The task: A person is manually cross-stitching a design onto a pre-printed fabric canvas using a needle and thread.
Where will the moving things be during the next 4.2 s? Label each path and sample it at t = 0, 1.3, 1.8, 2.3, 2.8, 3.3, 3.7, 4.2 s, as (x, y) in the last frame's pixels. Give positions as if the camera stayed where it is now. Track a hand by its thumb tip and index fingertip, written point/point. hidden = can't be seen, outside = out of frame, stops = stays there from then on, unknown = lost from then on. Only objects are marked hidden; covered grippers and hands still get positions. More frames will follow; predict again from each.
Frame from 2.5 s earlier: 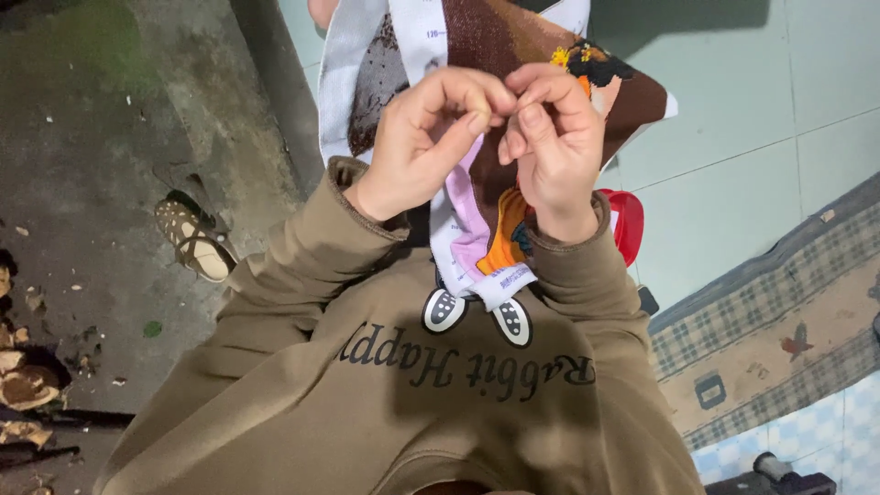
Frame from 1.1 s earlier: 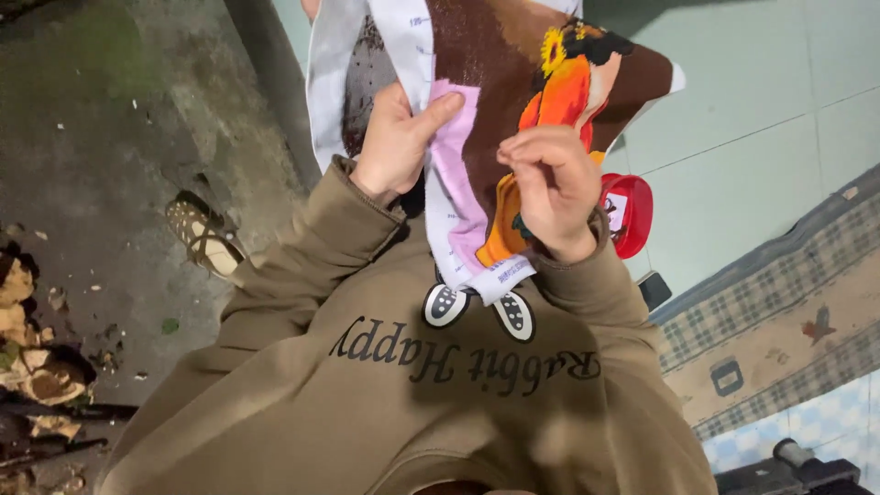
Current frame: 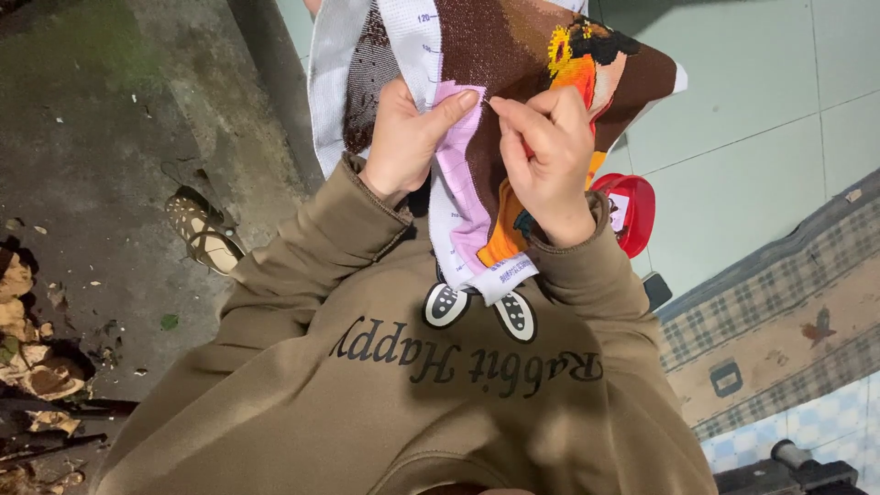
left hand: (476, 96)/(474, 78) (481, 100)/(480, 84) (476, 97)/(474, 99) (476, 94)/(471, 90) (477, 98)/(476, 82) stops
right hand: (509, 112)/(497, 99) (497, 98)/(483, 95) (536, 117)/(529, 121) (517, 111)/(513, 112) (517, 116)/(500, 100) (512, 101)/(503, 101) (512, 96)/(500, 97) (516, 104)/(501, 97)

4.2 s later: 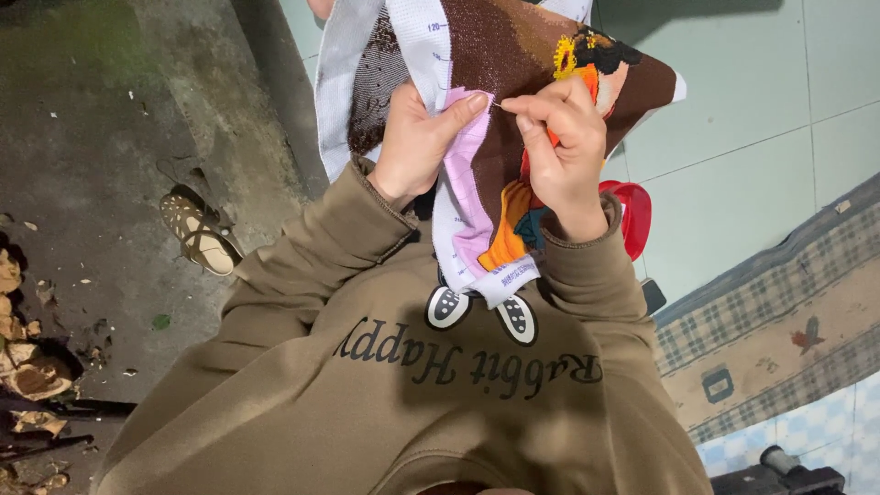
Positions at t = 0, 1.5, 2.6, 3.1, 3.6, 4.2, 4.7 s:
left hand: (486, 97)/(484, 85) (492, 102)/(491, 87) (480, 112)/(474, 93) (482, 103)/(477, 102) (486, 104)/(485, 81) (488, 106)/(484, 92) (489, 100)/(486, 81)
right hand: (522, 109)/(507, 102) (512, 103)/(505, 96) (542, 121)/(537, 120) (528, 116)/(520, 110) (523, 123)/(512, 109) (525, 117)/(513, 109) (527, 100)/(512, 103)

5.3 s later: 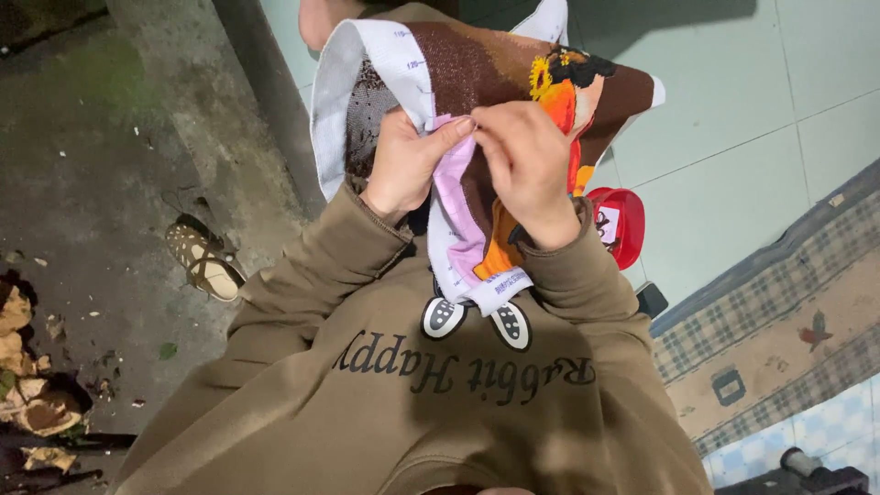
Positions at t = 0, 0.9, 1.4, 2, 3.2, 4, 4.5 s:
printed cross-stitch canvas: (477, 146) (487, 137) (487, 137) (491, 128) (485, 139) stops
left hand: (475, 117)/(469, 112) (459, 482)/(581, 456) outside (469, 133)/(452, 95) (466, 116)/(466, 96) (472, 114)/(468, 97) (473, 112)/(471, 97)
right hand: (480, 124)/(474, 115) (512, 138)/(507, 144) (517, 149)/(511, 151) (494, 151)/(491, 153) (510, 127)/(496, 116) (520, 118)/(494, 112) (508, 111)/(493, 111)

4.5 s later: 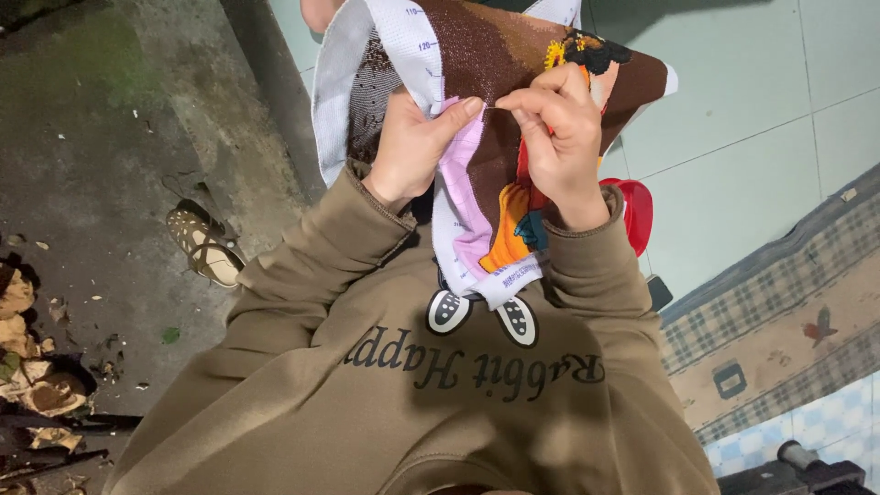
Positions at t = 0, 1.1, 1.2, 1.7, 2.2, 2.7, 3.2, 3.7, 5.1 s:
left hand: (480, 101)/(478, 86) (480, 102)/(479, 85) (481, 102)/(479, 90) (483, 102)/(480, 94) (479, 101)/(473, 98) (477, 99)/(469, 98) (474, 99)/(461, 106) (475, 103)/(472, 89) (478, 100)/(475, 77)
right hand: (517, 101)/(501, 101) (514, 99)/(500, 99) (512, 99)/(502, 100) (497, 108)/(484, 113) (545, 100)/(538, 103) (553, 96)/(547, 98) (508, 121)/(506, 118) (516, 116)/(498, 103) (517, 97)/(501, 98)

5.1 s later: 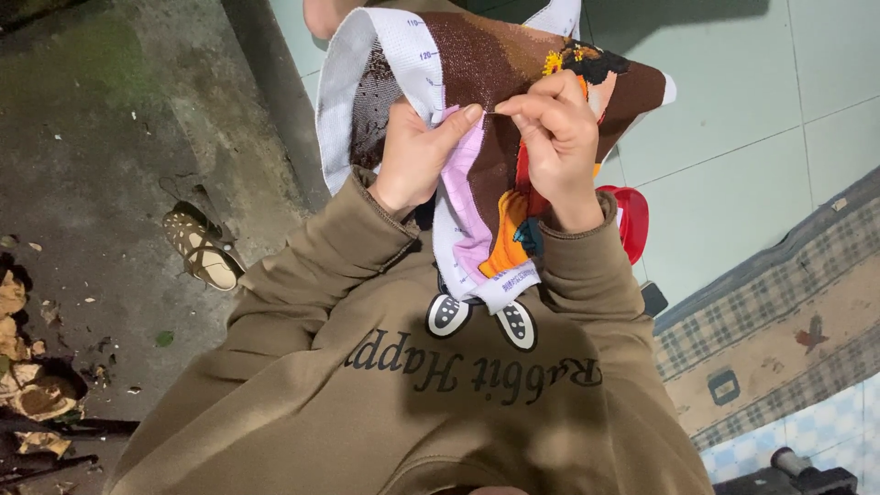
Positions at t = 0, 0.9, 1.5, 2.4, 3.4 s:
left hand: (478, 108)/(476, 86) (481, 111)/(473, 110) (464, 111)/(461, 109) (470, 104)/(467, 92) (470, 108)/(464, 106)
right hand: (517, 106)/(501, 106) (498, 111)/(483, 110) (535, 121)/(528, 128) (509, 117)/(504, 105) (515, 116)/(498, 112)

